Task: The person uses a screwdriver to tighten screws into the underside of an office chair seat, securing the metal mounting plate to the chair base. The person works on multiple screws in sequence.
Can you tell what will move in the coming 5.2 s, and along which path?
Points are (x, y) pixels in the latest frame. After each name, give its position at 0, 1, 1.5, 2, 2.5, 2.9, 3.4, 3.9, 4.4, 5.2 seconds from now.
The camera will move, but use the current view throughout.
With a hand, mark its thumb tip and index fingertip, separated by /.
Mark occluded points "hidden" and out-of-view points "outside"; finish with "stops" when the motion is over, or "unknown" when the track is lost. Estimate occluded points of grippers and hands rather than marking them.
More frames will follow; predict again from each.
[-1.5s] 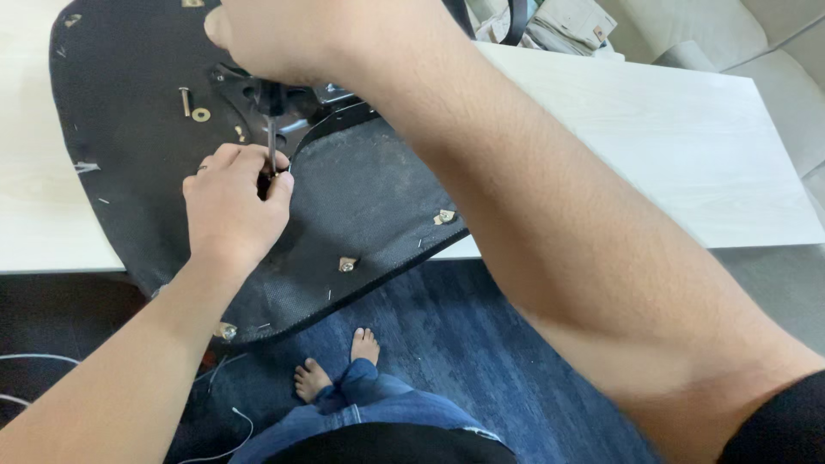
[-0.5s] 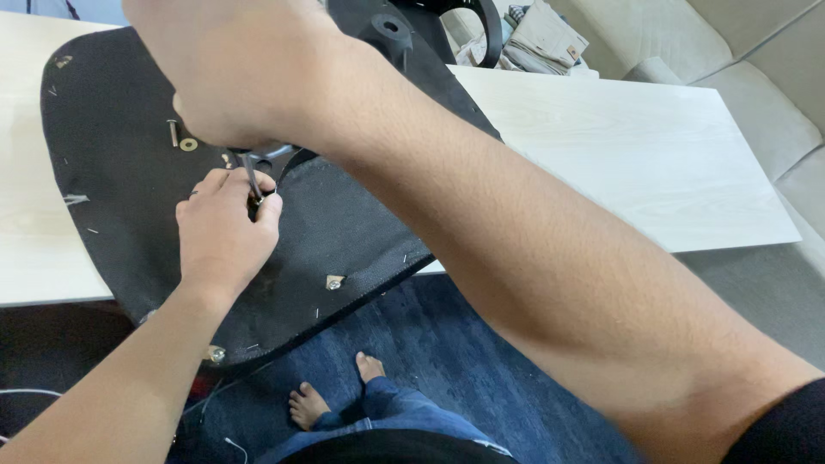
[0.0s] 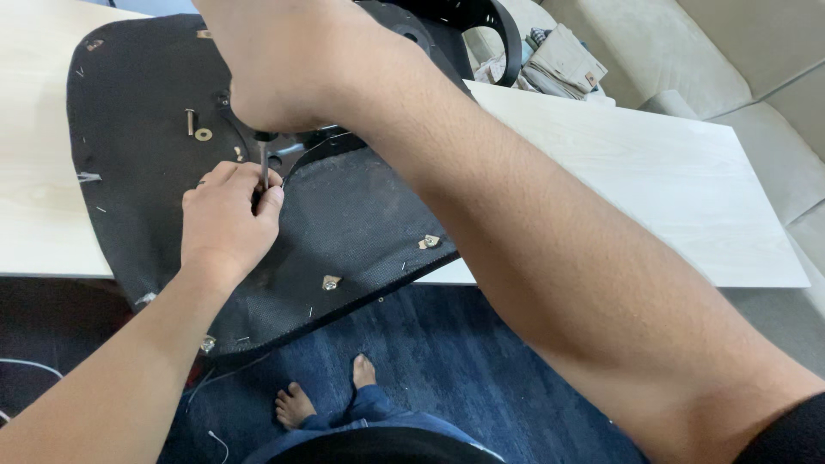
right hand: (259, 64)/(262, 60) (279, 91)/(240, 25) (285, 88)/(234, 14) (290, 79)/(257, 19) (260, 85)/(227, 28) (218, 65)/(225, 28) (228, 62)/(216, 17) (245, 84)/(218, 19) (241, 81)/(218, 16) (217, 73)/(230, 37)

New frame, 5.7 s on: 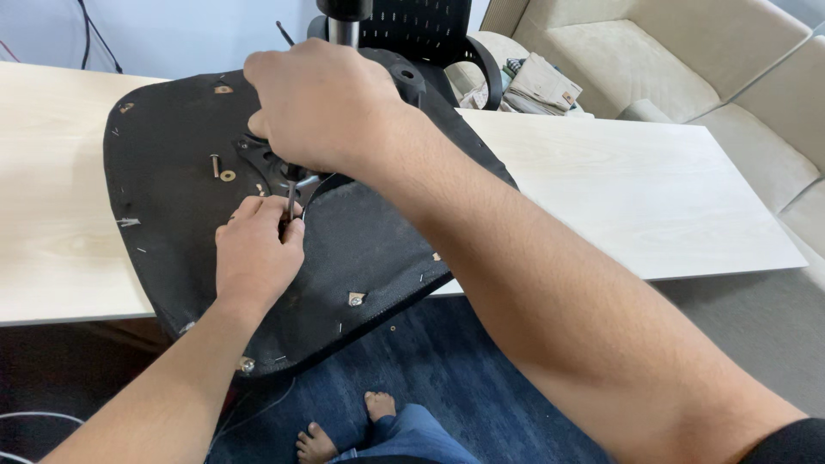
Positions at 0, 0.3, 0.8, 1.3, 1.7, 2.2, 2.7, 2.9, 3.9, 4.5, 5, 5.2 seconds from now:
black-handled screwdriver: (293, 173) (290, 173) (284, 175) (282, 167) (288, 165) (296, 168) (290, 184) (296, 180) (275, 165) (289, 142) (291, 165) (289, 167)
left hand: (298, 220)/(296, 215) (299, 222)/(296, 216) (299, 224)/(297, 217) (303, 228)/(297, 212) (305, 222)/(300, 215) (304, 220)/(303, 214) (304, 217)/(303, 211) (305, 216)/(304, 210) (306, 166)/(285, 169) (306, 147)/(297, 129) (279, 225)/(286, 209) (289, 236)/(290, 212)
right hand: (273, 118)/(285, 92) (289, 116)/(266, 80) (281, 122)/(260, 102) (280, 120)/(254, 111) (293, 116)/(265, 96) (302, 110)/(282, 76) (265, 111)/(244, 69) (263, 107)/(262, 75) (271, 119)/(272, 86) (311, 143)/(282, 84) (311, 127)/(275, 83) (264, 126)/(264, 77)

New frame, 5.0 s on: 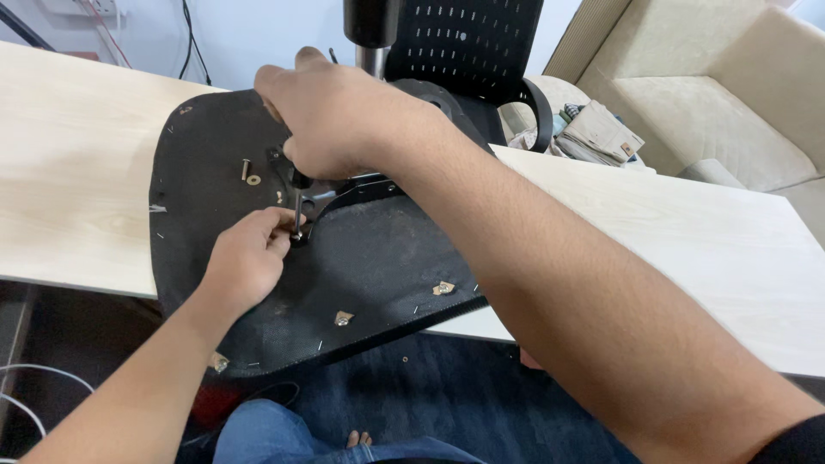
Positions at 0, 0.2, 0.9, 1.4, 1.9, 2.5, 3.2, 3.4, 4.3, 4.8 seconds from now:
black-handled screwdriver: (300, 179) (297, 181) (300, 204) (294, 199) (295, 204) (305, 193) (307, 190) (300, 191) (291, 186) (300, 181)
right hand: (314, 146)/(288, 104) (269, 142)/(277, 99) (299, 151)/(271, 94) (278, 156)/(254, 96) (270, 142)/(253, 93) (287, 143)/(290, 98) (305, 141)/(297, 99) (279, 137)/(295, 103) (264, 135)/(263, 86) (313, 137)/(289, 90)

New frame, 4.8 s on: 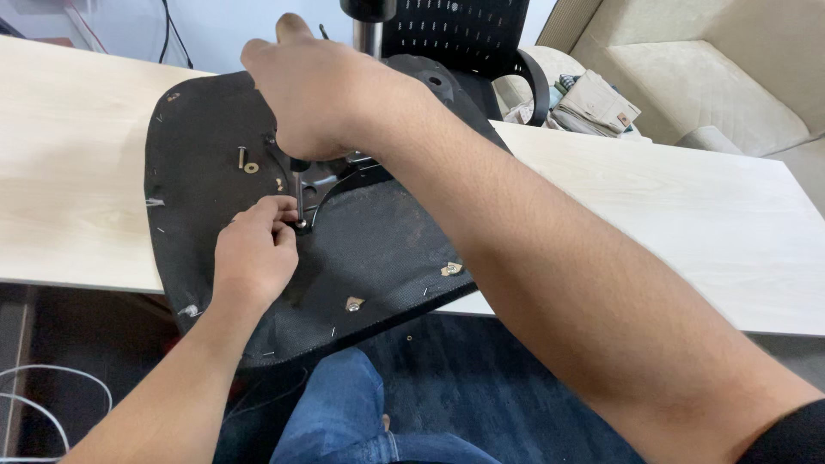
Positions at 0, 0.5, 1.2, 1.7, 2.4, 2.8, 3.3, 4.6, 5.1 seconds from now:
black-handled screwdriver: (298, 165) (307, 163) (290, 151) (285, 152) (294, 144) (289, 153) (285, 156) (288, 161) (278, 176)
left hand: (282, 229)/(290, 209) (318, 221)/(295, 185) (324, 144)/(300, 147) (321, 154)/(316, 141) (316, 155)/(309, 142) (322, 164)/(311, 144) (322, 164)/(308, 142) (296, 154)/(310, 144) (308, 161)/(296, 163)
right hand: (310, 118)/(282, 68) (294, 120)/(301, 70) (285, 114)/(296, 79) (277, 117)/(293, 88) (315, 133)/(300, 96) (301, 127)/(314, 87) (291, 130)/(286, 99) (291, 139)/(291, 92) (256, 129)/(264, 93)

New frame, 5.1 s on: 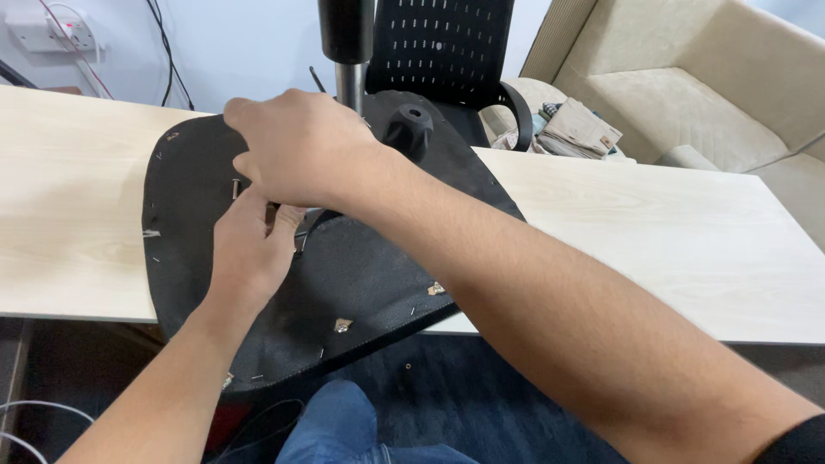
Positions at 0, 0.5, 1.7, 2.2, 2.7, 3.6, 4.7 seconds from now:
black-handled screwdriver: (273, 210) (268, 209) (280, 192) (276, 200) (287, 193) (275, 201) (276, 205)
right hand: (251, 169)/(259, 135) (252, 172)/(248, 134) (285, 166)/(281, 119) (268, 168)/(272, 124) (288, 169)/(285, 145) (295, 177)/(275, 141) (282, 176)/(270, 145)

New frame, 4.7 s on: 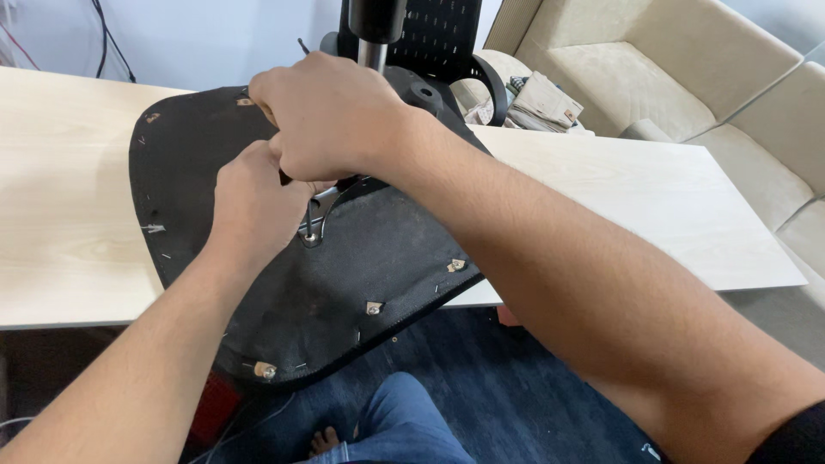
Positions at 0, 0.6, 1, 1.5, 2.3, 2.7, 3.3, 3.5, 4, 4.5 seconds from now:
black-handled screwdriver: (291, 178) (301, 162) (295, 160) (305, 158) (297, 166) (314, 140) (322, 168) (319, 167) (314, 169) (300, 168)
left hand: (326, 177)/(301, 174) (326, 174)/(316, 165) (327, 164)/(313, 145) (331, 173)/(318, 156) (323, 178)/(322, 178) (336, 175)/(321, 162) (328, 172)/(334, 180) (329, 167)/(344, 167) (347, 180)/(332, 172) (319, 168)/(309, 161)
right hand: (301, 147)/(285, 114) (298, 149)/(299, 116) (289, 139)/(302, 108) (296, 134)/(318, 109) (292, 147)/(320, 115) (306, 156)/(297, 123) (297, 130)/(326, 112) (302, 124)/(331, 99) (297, 132)/(330, 110) (286, 136)/(312, 115)

